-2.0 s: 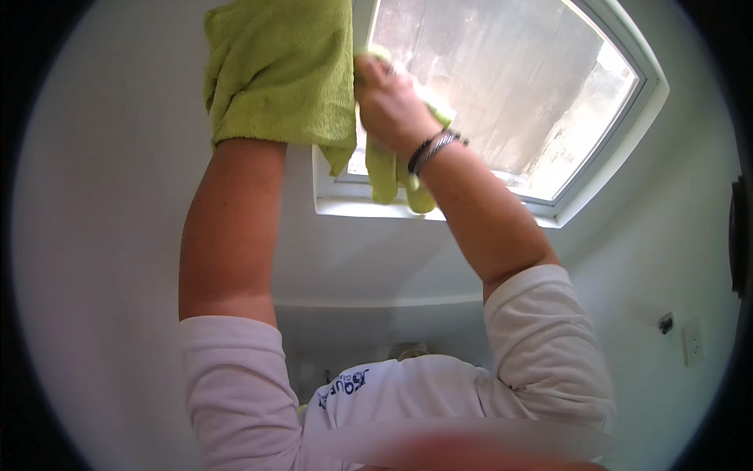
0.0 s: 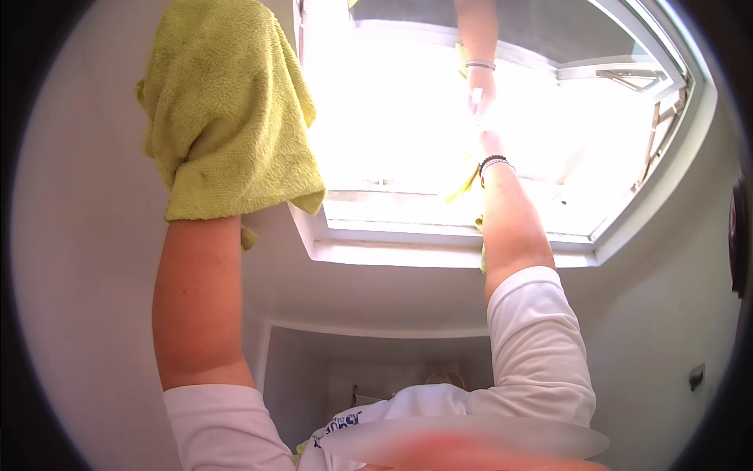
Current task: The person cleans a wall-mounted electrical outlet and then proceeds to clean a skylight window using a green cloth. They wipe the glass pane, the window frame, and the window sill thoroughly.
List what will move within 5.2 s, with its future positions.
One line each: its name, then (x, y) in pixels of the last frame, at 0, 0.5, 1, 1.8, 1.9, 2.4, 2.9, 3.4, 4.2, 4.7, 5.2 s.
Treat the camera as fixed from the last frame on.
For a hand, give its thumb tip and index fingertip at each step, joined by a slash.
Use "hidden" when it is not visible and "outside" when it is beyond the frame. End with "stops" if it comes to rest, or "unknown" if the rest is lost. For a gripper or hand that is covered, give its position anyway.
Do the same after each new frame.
green microfiber cloth: hidden hidden hidden (236, 104) (235, 104) (231, 102) hidden hidden hidden (220, 117) (218, 117)
green microfiber cloth: (468, 188) (464, 193) (603, 103) (606, 69) (559, 24) outside (530, 175) (514, 54) (354, 60) (641, 146) (599, 116)
white-framed hinged window pane: (482, 59) (467, 43) (525, 8) stops
right hand: (471, 127)/(474, 133) (455, 140)/(477, 134) (659, 55)/(660, 47) (592, 30)/(615, 16) outside outside (521, 98)/(535, 98) outside outside (658, 58)/(659, 49) (645, 53)/(644, 39)

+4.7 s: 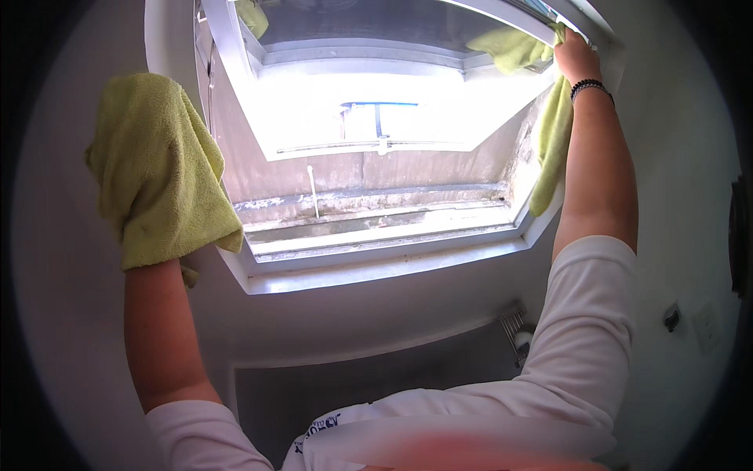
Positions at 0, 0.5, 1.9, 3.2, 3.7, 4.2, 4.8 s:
green microfiber cloth: (553, 130) (503, 112) (522, 105) (477, 103) (273, 92) (549, 133) (555, 202)
left hand: (188, 152)/(135, 132) (184, 146)/(135, 111) (202, 143)/(149, 110) unknown
right hand: (560, 41)/(562, 33) (545, 40)/(544, 27) (529, 26)/(533, 16) outside outside (557, 47)/(569, 35) (587, 156)/(570, 136)

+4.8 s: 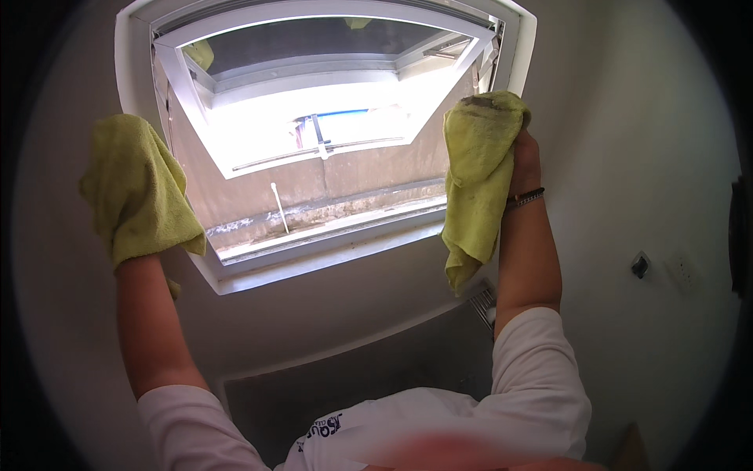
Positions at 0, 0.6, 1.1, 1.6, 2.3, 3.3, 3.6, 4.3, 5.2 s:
green microfiber cloth: (480, 171) (523, 165) (442, 283) (482, 108) (491, 48) (235, 47) (201, 61) (362, 38) (427, 46)
left hand: (155, 166)/(127, 136) (164, 157)/(137, 128) (162, 160)/(134, 128) (159, 167)/(126, 142) (156, 169)/(108, 162) (165, 165)/(127, 141) (165, 168)/(127, 144) (162, 170)/(121, 153) (145, 162)/(116, 138)
right hand: (504, 122)/(485, 108) (595, 199)/(563, 175) (430, 276)/(438, 269) (468, 77)/(474, 69) (469, 26)/(474, 20) (197, 28)/(210, 20) (164, 45)/(176, 26) (327, 9)/outside (418, 16)/(419, 4)

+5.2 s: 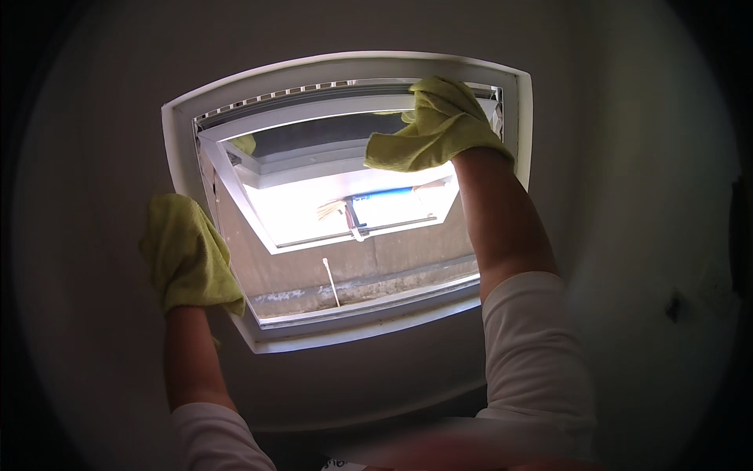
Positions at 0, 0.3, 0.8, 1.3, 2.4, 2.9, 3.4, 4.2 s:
green microfiber cloth: (438, 127) (494, 121) (253, 156) (313, 210) (481, 406) (435, 344) (464, 139) (460, 113)
right hand: (423, 99)/(424, 87) (459, 94)/(463, 86) (222, 130)/(226, 122) (280, 183)/(276, 174) (473, 395)/(478, 390) (492, 265)/(475, 267) (507, 96)/(491, 89) (478, 80)/(466, 72)

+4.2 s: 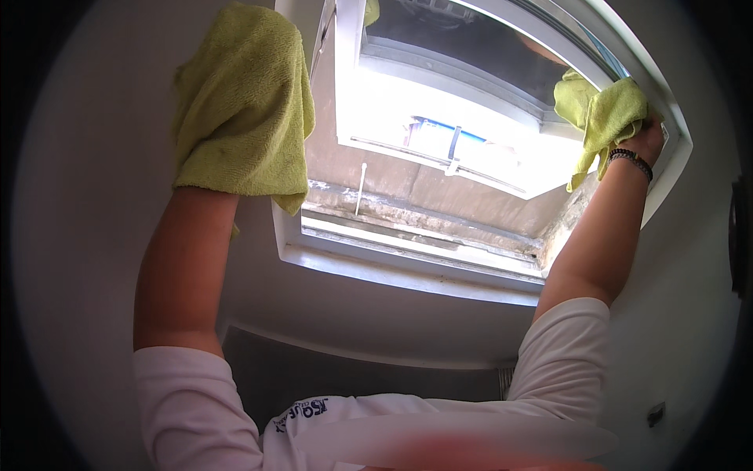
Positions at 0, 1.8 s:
green microfiber cloth: (609, 118) (631, 139)
right hand: (644, 106)/(635, 89) (659, 110)/(645, 99)

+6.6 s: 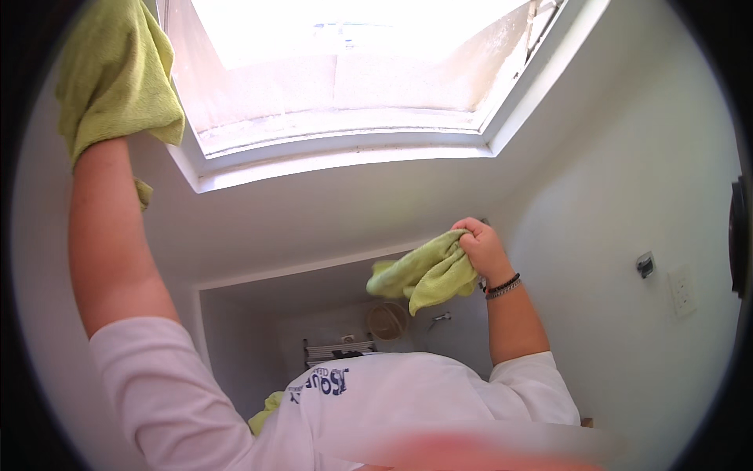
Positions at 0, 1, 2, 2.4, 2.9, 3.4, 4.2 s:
green microfiber cloth: hidden (362, 332) (242, 182) stops
green microfiber cloth: (429, 271) (428, 332) (458, 310) (406, 267) (384, 224) (379, 123) (485, 125)
right hand: (463, 236)/(451, 232) (432, 285)/(424, 277) (479, 253)/(465, 234) (433, 210)/(424, 200) (383, 186)/(371, 181) (409, 125)/(418, 125) (422, 133)/(435, 116)

